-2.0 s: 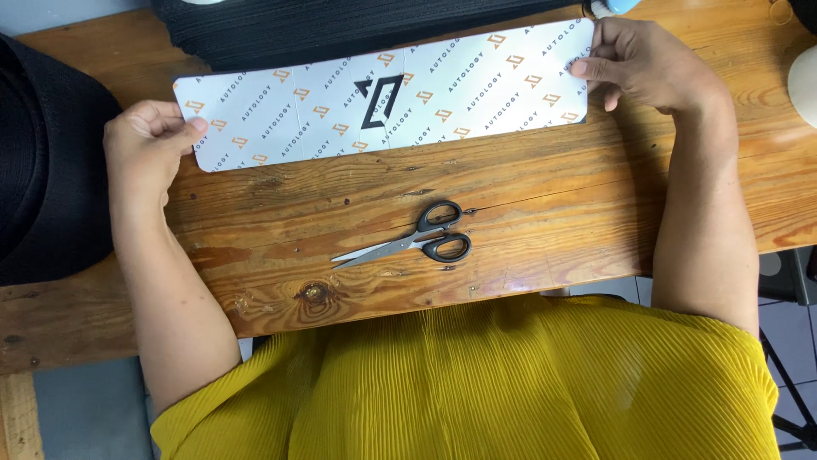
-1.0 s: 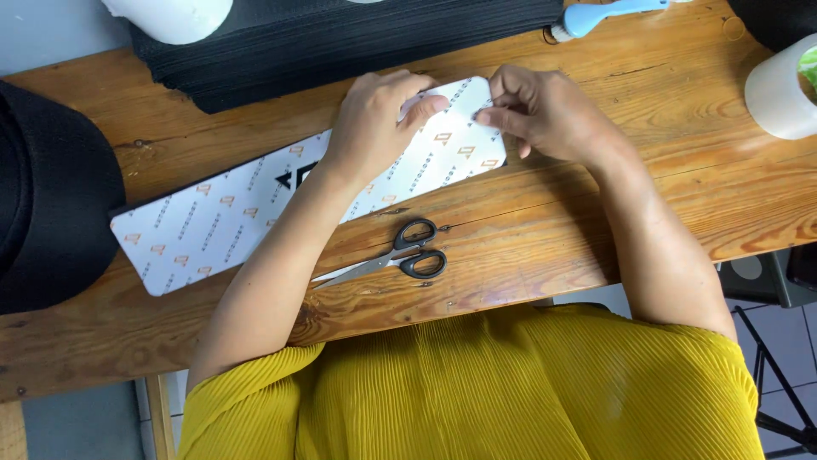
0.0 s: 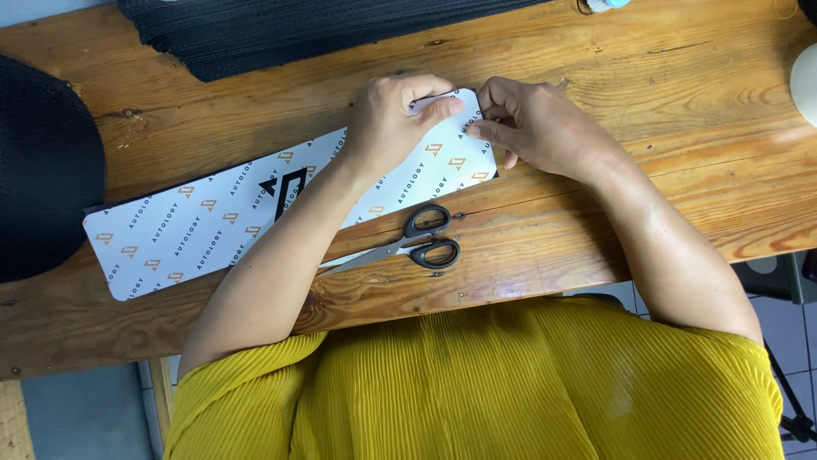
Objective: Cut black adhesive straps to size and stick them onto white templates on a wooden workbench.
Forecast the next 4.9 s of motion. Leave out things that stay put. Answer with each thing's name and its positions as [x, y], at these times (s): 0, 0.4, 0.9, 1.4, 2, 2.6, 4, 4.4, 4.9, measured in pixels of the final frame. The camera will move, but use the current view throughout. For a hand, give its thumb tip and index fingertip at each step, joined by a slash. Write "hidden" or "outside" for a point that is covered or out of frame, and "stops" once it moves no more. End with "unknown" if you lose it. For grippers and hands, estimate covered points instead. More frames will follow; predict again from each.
left hand: [461, 100]/[455, 99] [463, 104]/[454, 103] [462, 105]/[457, 101] [462, 101]/[442, 105] [455, 98]/[434, 105] [442, 90]/[427, 104] [474, 108]/[454, 120] [476, 109]/[455, 121] [457, 80]/[439, 91]
right hand: [470, 130]/[484, 127] [470, 134]/[481, 128] [468, 127]/[479, 122] [471, 124]/[472, 118] [487, 141]/[504, 164] [491, 120]/[491, 143] [481, 131]/[499, 148] [482, 134]/[498, 152] [477, 138]/[490, 150]

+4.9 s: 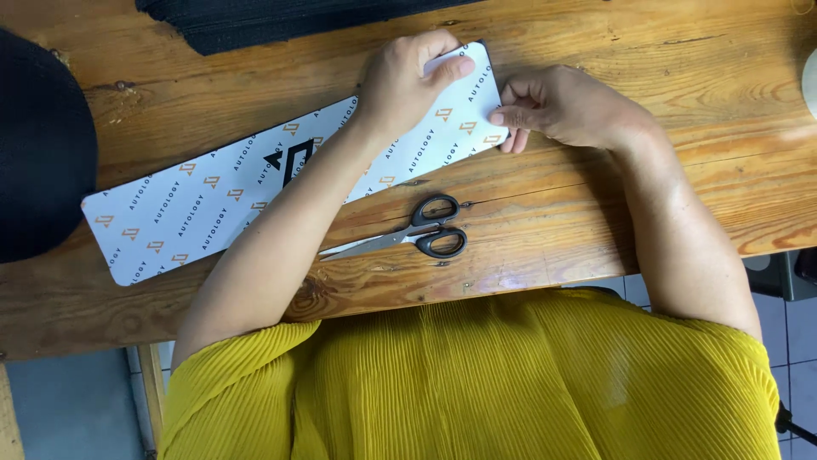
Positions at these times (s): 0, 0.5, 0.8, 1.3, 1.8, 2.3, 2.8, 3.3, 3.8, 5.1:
white printed template with black strap backing: [297, 165] [300, 148] [300, 151] [301, 150] [301, 149] [303, 151] [305, 150] [304, 150] [304, 150] [399, 123]
black-handled scissors: [406, 234] [406, 234] [406, 234] [406, 234] [406, 234] [406, 234] [406, 234] [431, 227] [473, 234] [465, 230]
left hand: [473, 59]/[453, 71] [479, 44]/[462, 55] [474, 40]/[457, 56] [479, 43]/[469, 55] [481, 45]/[470, 58] [479, 45]/[468, 58] [481, 42]/[470, 56] [480, 41]/[470, 55] [479, 42]/[469, 57] [258, 178]/[235, 174]
right hand: [490, 120]/[504, 134] [493, 107]/[516, 116] [495, 104]/[516, 111] [497, 107]/[515, 116] [497, 108]/[514, 118] [497, 105]/[516, 119] [446, 249]/[439, 209] [465, 212]/[456, 195] [473, 201]/[455, 202] outside/[629, 22]

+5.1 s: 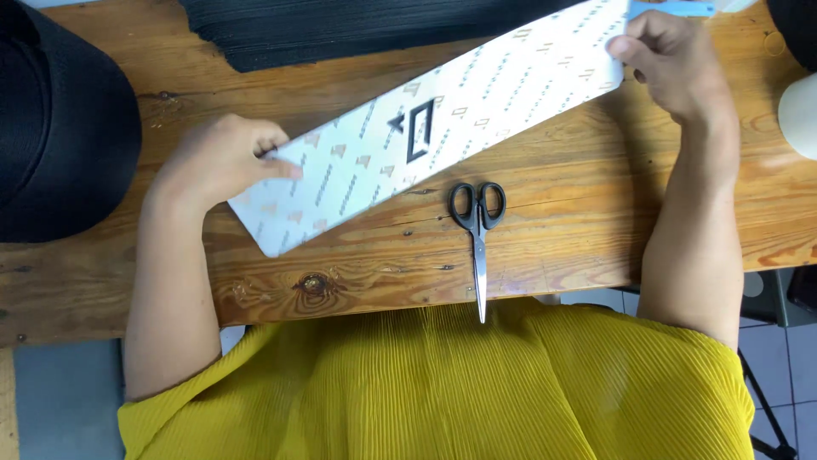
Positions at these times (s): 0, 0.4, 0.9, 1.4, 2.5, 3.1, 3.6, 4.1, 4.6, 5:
white printed template with black strap backing: [424, 130] [416, 94] [444, 77] [442, 58] [443, 56] [444, 58] [447, 54] [448, 54] [451, 51] [440, 51]
left hand: [299, 170]/[279, 165] [259, 100]/[241, 93] [237, 99]/[215, 94] [229, 92]/[214, 87] [227, 90]/[217, 97] [224, 87]/[216, 84] [213, 77]/[213, 81] [200, 75]/[216, 75] [203, 72]/[217, 76] [183, 62]/[205, 77]
right hand: [607, 39]/[620, 58] [601, 55]/[603, 70] [630, 43]/[631, 49] [633, 27]/[643, 29] [638, 25]/[645, 30] [638, 28]/[646, 30] [644, 21]/[651, 26] [649, 21]/[657, 23] [650, 19]/[656, 21] [643, 25]/[655, 29]

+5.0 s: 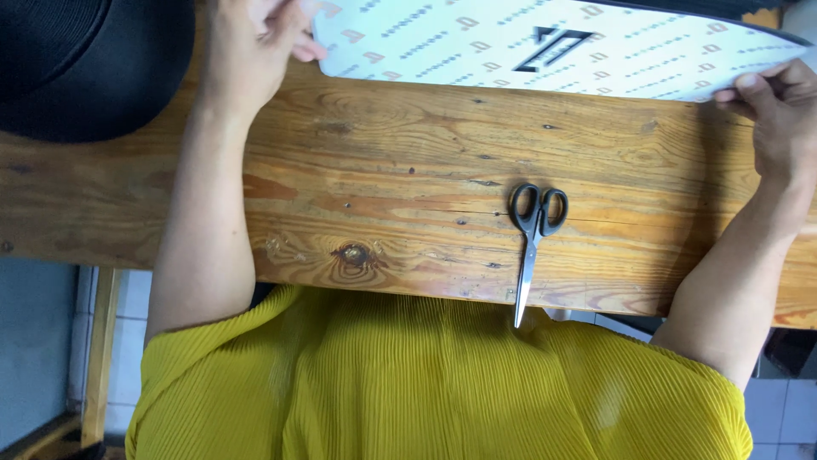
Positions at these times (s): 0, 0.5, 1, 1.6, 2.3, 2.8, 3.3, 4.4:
white printed template with black strap backing: [557, 50] [512, 45] [493, 44] [487, 43] [468, 75] [464, 70] [463, 71] [470, 92]
left hand: outside/[315, 16] outside outside outside [254, 14]/[255, 19] [249, 18]/[240, 25] [251, 25]/[245, 30] [270, 40]/[265, 38]
right hand: [743, 73]/[754, 79] [709, 92]/[706, 96] [718, 91]/[717, 93] [721, 90]/[716, 107] [683, 118]/[683, 122] [711, 116]/[726, 115] [706, 107]/[715, 124] [657, 125]/[663, 131]

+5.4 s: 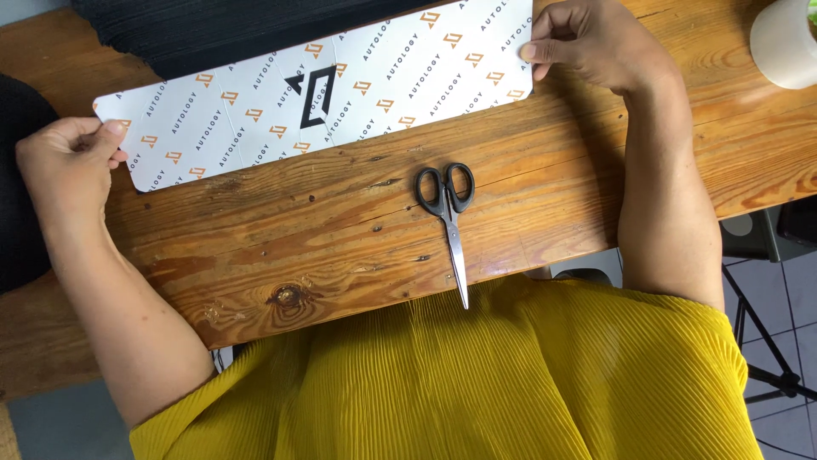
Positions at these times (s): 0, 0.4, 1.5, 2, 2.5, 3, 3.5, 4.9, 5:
white printed template with black strap backing: [320, 95] [311, 90] [306, 79] [305, 80] [310, 84] [310, 84] [310, 82] [317, 76] [328, 76]
left hand: [120, 121]/[118, 124] [105, 115]/[104, 120] [102, 109]/[107, 116] [103, 110]/[106, 117] [111, 114]/[111, 120] [108, 114]/[108, 117] [104, 113]/[103, 117] [40, 115]/[31, 121] [52, 121]/[44, 133]
right hand: [520, 54]/[532, 60] [518, 47]/[532, 55] [523, 28]/[542, 43] [525, 31]/[540, 45] [526, 37]/[538, 47] [528, 35]/[537, 45] [529, 34]/[541, 46] [526, 28]/[540, 44] [531, 27]/[543, 41]

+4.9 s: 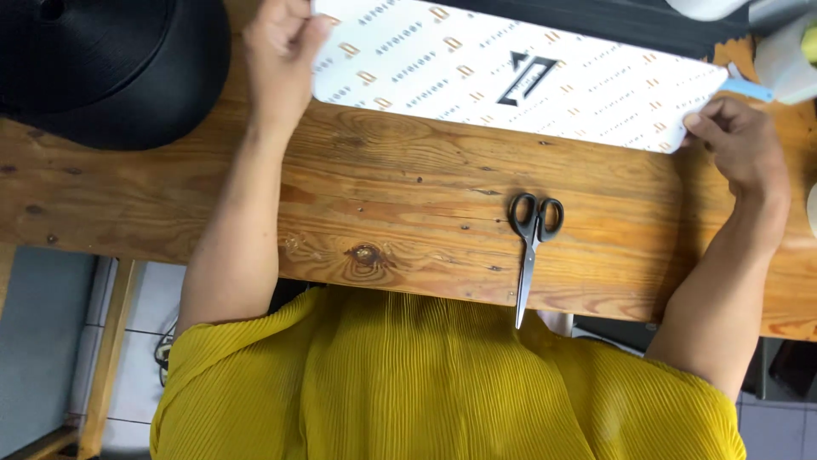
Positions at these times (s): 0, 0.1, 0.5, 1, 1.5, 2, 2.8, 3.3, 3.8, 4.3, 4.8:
white printed template with black strap backing: [527, 80] [532, 84] [541, 89] [537, 87] [516, 94] [497, 90] [495, 68] [499, 77] [474, 98] [485, 97] [464, 82]
left hand: [327, 16]/[317, 17] [332, 25]/[320, 30] [344, 34]/[329, 49] [334, 31]/[324, 42] [332, 44]/[309, 58] [320, 40]/[306, 42] outside outside/[281, 5] [310, 29]/outside [667, 105]/[664, 77] [628, 99]/[618, 87]
right hand: [685, 115]/[693, 131] [686, 116]/[692, 130] [698, 122]/[704, 130] [696, 119]/[702, 124] [685, 128]/[690, 139] [681, 126]/[684, 137] [663, 125]/[668, 141] [679, 134]/[681, 145] [653, 135]/[655, 148] [650, 133]/[655, 142] [620, 126]/[629, 136]

